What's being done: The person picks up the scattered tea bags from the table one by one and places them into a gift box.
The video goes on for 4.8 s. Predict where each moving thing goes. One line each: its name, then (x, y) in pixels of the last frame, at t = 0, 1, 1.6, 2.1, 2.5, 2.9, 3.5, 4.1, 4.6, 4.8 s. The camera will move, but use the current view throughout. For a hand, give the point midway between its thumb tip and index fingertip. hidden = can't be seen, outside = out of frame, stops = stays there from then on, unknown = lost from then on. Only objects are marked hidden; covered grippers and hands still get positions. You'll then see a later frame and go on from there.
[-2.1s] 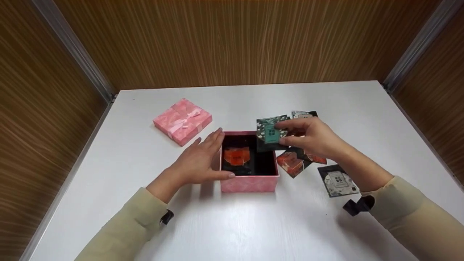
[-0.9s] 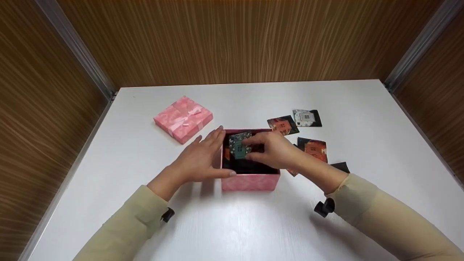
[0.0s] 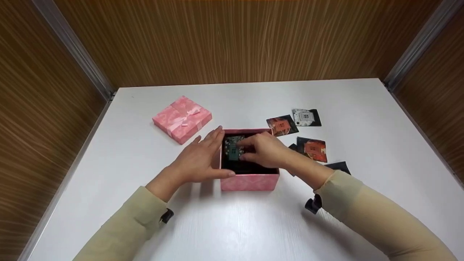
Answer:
white and black tea bag: (340, 167) (340, 167) (340, 167) (340, 167) (340, 167) (346, 179) (344, 176) (341, 171) (341, 165) (343, 162)
right hand: (242, 151) (248, 144) (284, 119) (326, 141) (338, 159) (342, 167) (339, 171) (341, 165) (342, 159) (345, 156)

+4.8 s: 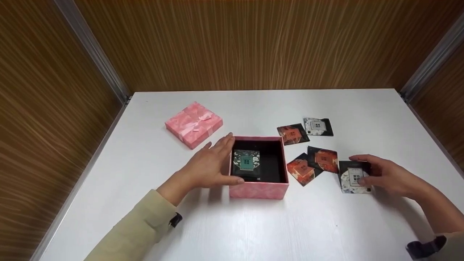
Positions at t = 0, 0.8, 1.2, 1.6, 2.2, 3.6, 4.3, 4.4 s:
white and black tea bag: (355, 177) (341, 152) (312, 133) (281, 138) (256, 152) (245, 162) stops
right hand: (357, 168) (349, 147) (319, 134) (290, 139) (264, 148) (255, 151) (328, 113) (332, 113)

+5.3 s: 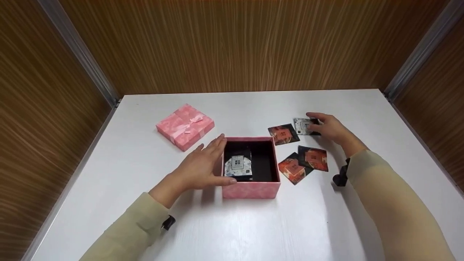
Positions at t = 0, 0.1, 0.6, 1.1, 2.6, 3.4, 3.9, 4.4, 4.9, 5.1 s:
white and black tea bag: (307, 126) (306, 126) (307, 127) (312, 134) (319, 123) (292, 127) (274, 138) (262, 148) (256, 152) (253, 153)
right hand: (310, 119) (309, 121) (309, 122) (313, 128) (328, 119) (301, 127) (283, 138) (272, 147) (264, 151) (260, 152)

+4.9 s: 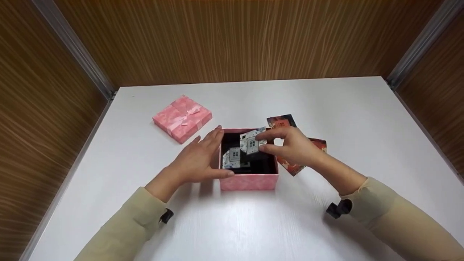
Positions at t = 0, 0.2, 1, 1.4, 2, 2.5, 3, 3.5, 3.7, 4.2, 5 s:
white and black tea bag: (254, 144) (251, 145) (239, 149) (237, 151) stops
right hand: (262, 143) (258, 144) (244, 150) (244, 153) (273, 124) (319, 131) (318, 139) (317, 140) (319, 139) (323, 137) (317, 138)

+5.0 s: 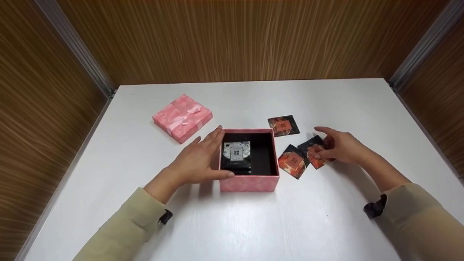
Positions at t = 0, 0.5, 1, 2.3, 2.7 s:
red and black tea bag: (316, 152) (319, 145) (316, 131) (254, 135) (248, 142)
right hand: (318, 140) (326, 130) (323, 122) (262, 137) (253, 143)

